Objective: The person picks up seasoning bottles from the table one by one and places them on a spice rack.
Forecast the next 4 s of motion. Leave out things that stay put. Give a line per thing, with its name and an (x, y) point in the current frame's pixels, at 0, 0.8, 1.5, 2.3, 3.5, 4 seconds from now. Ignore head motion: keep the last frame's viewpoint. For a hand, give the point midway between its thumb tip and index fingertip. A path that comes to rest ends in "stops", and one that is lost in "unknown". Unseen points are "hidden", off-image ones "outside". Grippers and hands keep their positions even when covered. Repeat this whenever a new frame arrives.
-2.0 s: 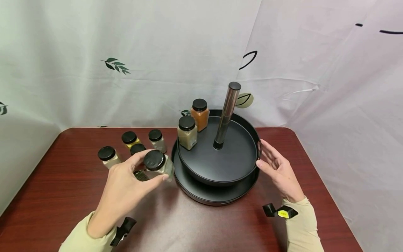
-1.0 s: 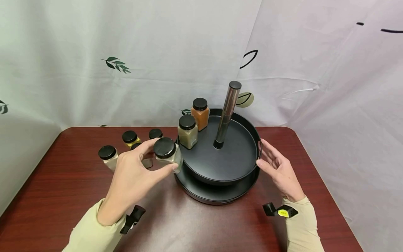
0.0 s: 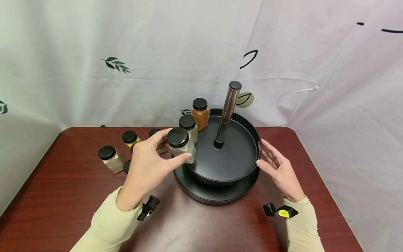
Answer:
pale gray seasoning jar with black lid: (182, 145) (190, 147) (194, 150) stops
left hand: (182, 144) (190, 146) (194, 150) (195, 152) (190, 151) (174, 151)

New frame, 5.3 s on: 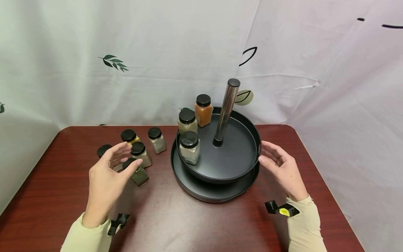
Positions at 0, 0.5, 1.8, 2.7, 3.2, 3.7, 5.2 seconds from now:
left hand: (129, 152) (122, 154) (131, 168) (131, 173) (133, 173) (132, 174) (133, 169)

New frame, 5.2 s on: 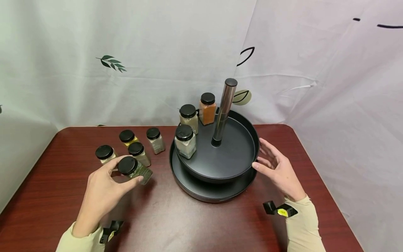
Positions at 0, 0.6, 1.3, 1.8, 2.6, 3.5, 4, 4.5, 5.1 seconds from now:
dark green herb jar with black lid: (135, 170) (139, 167) (148, 163) (156, 161) (178, 156) (195, 152) (200, 154) (203, 157) (202, 157)
left hand: (132, 169) (136, 167) (144, 162) (154, 162) (177, 155) (194, 153) (199, 154) stops

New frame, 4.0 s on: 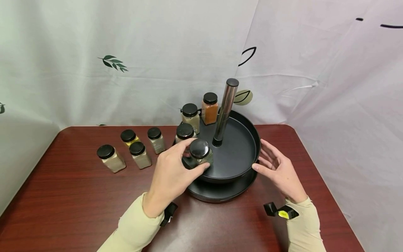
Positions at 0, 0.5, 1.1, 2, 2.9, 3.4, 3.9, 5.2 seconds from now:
left hand: (200, 154) (203, 156) (202, 157) (189, 160) (143, 149) (107, 144) (91, 143) (102, 151)

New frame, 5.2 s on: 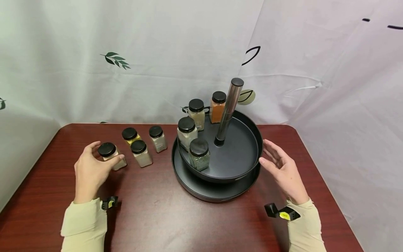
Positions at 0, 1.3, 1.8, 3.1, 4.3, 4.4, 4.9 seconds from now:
cream powder jar with black lid: (112, 156) (112, 156) (112, 156) (105, 151) (109, 149) (111, 149) (121, 150)
left hand: (103, 149) (106, 154) (104, 154) (98, 148) (108, 146) (110, 146) (121, 147)

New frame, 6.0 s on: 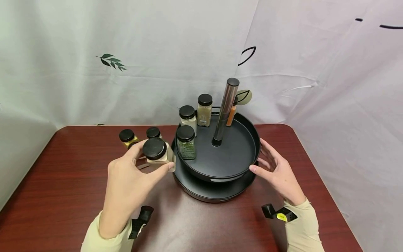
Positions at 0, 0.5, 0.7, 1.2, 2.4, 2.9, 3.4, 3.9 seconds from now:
cream powder jar with black lid: (159, 155) (174, 155) (181, 155) (198, 153) (208, 157) stops
left hand: (161, 155) (175, 155) (182, 154) (200, 154) (209, 155) (209, 156) (208, 156) (204, 157)

